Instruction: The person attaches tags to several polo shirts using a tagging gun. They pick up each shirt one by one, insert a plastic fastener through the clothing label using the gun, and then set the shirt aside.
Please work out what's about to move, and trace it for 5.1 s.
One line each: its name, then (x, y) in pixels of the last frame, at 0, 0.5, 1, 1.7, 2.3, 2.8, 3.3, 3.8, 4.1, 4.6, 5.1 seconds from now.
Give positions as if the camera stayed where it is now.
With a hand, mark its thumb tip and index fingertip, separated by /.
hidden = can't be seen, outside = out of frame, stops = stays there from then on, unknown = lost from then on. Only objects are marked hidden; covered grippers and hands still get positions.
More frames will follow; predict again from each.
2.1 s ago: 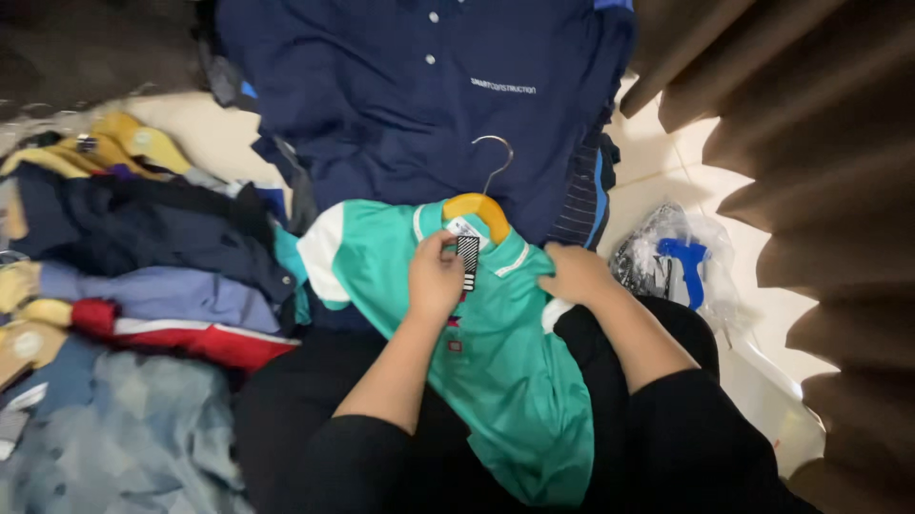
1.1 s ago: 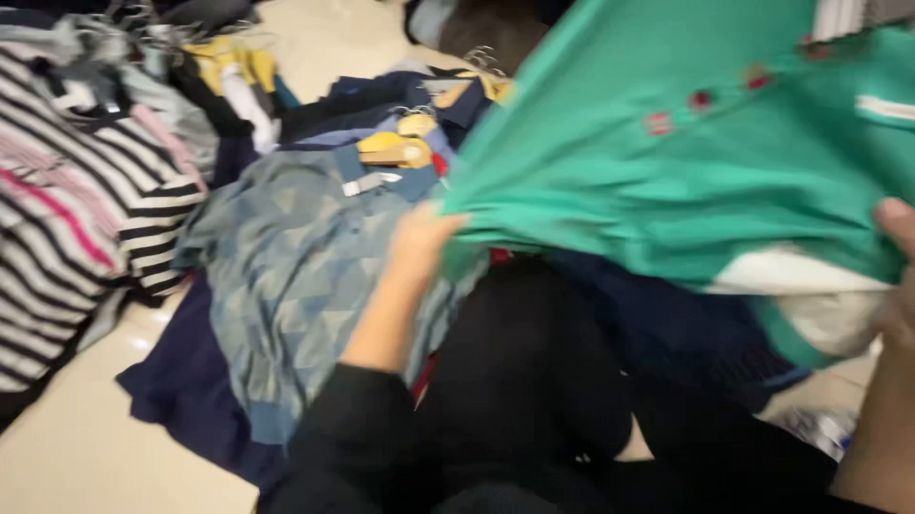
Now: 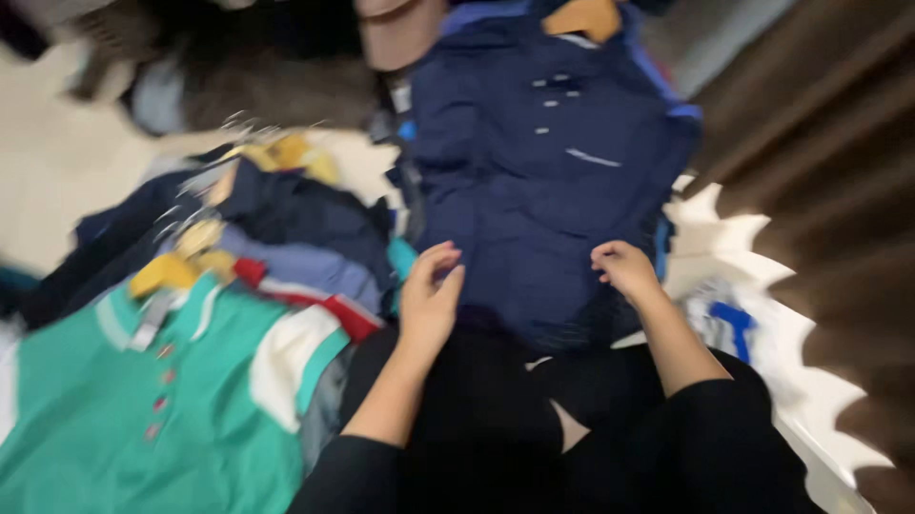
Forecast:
navy polo shirt on hanger: (543, 186) (535, 173) (550, 288) (527, 323) (526, 320) (528, 327) (533, 324) (534, 324) (533, 327) (542, 308) (531, 320)
left hand: (459, 277)/(459, 263) (511, 254)/(497, 237) (538, 243)/(531, 225) (545, 299)/(538, 289) (554, 295)/(554, 287) (518, 237)/(515, 239) (554, 278)/(559, 273) (545, 284)/(559, 269) (546, 283)/(556, 271) (613, 308)/(621, 303) (576, 294)/(577, 296)
right hand: (597, 265)/(596, 262) (591, 238)/(599, 233) (614, 445)/(598, 452) (556, 292)/(553, 276) (572, 281)/(575, 265) (562, 295)/(567, 309) (561, 297)/(564, 280) (561, 295)/(565, 283) (561, 298)/(568, 297) (620, 281)/(627, 280) (580, 290)/(583, 289)

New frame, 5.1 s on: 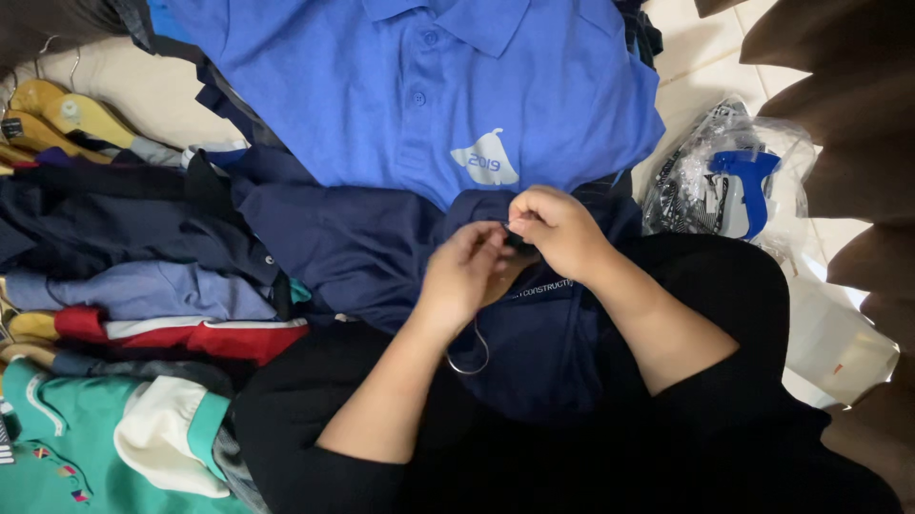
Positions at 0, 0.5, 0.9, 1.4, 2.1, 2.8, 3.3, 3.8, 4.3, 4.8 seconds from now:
navy polo shirt on hanger: (457, 286) (455, 291) (458, 291) (462, 292) (467, 288) (458, 277) (482, 293) (467, 286) (461, 277) (455, 289)
blue tagging gun: (745, 183) (745, 183) (745, 183) (745, 183) (745, 183) (745, 183) (745, 183) (752, 184) (825, 179) (533, 127)
left hand: (506, 243)/(511, 238) (478, 235)/(480, 239) (482, 226)/(489, 235) (487, 229)/(496, 237) (477, 235)/(485, 237) (493, 234)/(501, 222) (489, 248)/(496, 256) (445, 220)/(450, 218) (455, 211)/(449, 191) (459, 226)/(461, 213)
right hand: (513, 230)/(515, 230) (494, 234)/(498, 236) (495, 225)/(498, 230) (497, 229)/(500, 227) (532, 195)/(533, 177) (504, 223)/(512, 225) (528, 229)/(538, 225) (776, 205)/(790, 211) (802, 222)/(848, 221) (657, 114)/(702, 70)

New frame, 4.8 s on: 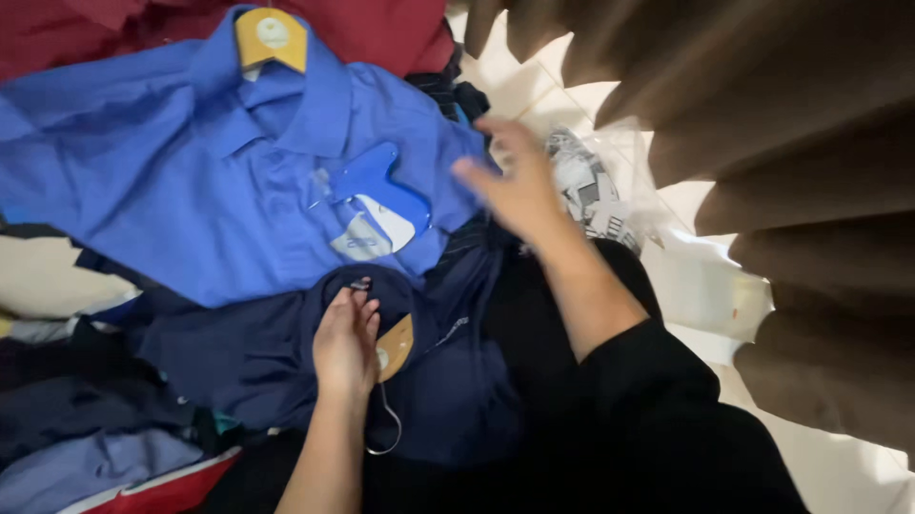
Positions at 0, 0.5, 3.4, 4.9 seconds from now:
blue tagging gun: (375, 193) (375, 193) (375, 193) (404, 244)
right hand: (460, 174)/(480, 134) (600, 182)/(596, 176) (410, 345)/(424, 357) (422, 286)/(435, 257)

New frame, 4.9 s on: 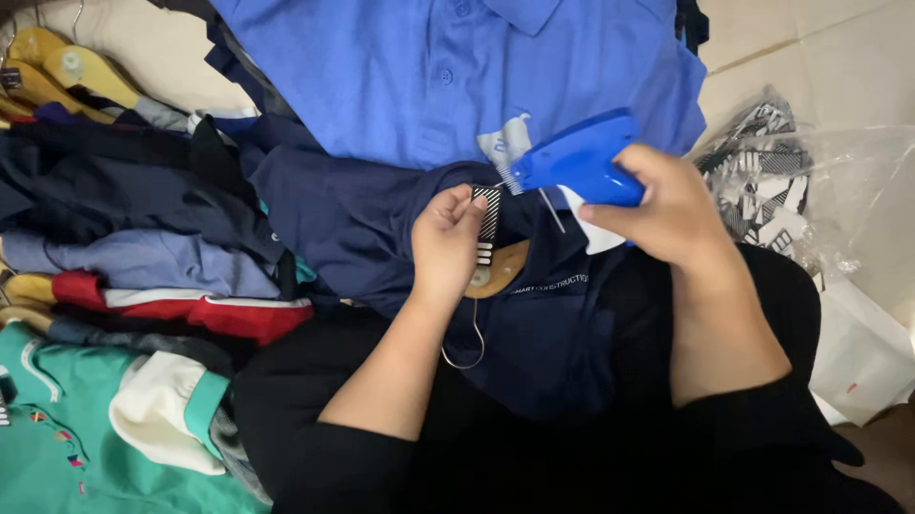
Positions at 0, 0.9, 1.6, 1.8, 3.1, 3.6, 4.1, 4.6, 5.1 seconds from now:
navy polo shirt on hanger: (457, 271) (451, 268) (453, 270) (453, 269) (463, 272) (472, 270) (468, 271) (482, 285) (489, 288)
blue tagging gun: (583, 164) (558, 168) (562, 166) (563, 166) (555, 183) (603, 169) (604, 195) (879, 157) (781, 177)
black-and-white striped tag: (486, 224) (498, 217) (517, 214) (519, 213) (510, 208) (507, 197) (499, 211) (503, 211) (489, 251)
left hand: (481, 207)/(480, 197) (479, 204)/(474, 185) (489, 209)/(494, 188) (491, 210)/(489, 191) (477, 200)/(482, 189) (469, 200)/(479, 195) (481, 205)/(479, 201) (484, 200)/(453, 226) (448, 220)/(462, 223)
right hand: (582, 221)/(611, 193) (568, 220)/(587, 194) (566, 220)/(586, 182) (567, 220)/(586, 189) (575, 180)/(544, 190) (613, 198)/(595, 162) (620, 229)/(593, 191) (857, 179)/(874, 171) (644, 217)/(649, 203)

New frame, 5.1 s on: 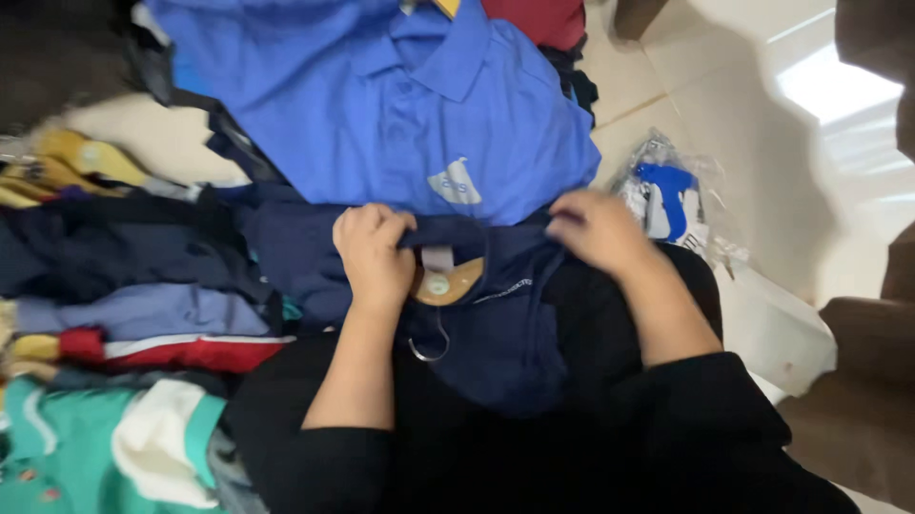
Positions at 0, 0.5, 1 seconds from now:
navy polo shirt on hanger: (443, 293) (446, 313) (447, 320)
left hand: (403, 238)/(413, 238) (427, 313)/(414, 277) (418, 327)/(373, 283)
right hand: (557, 227)/(561, 217) (504, 292)/(498, 260) (506, 261)/(524, 251)

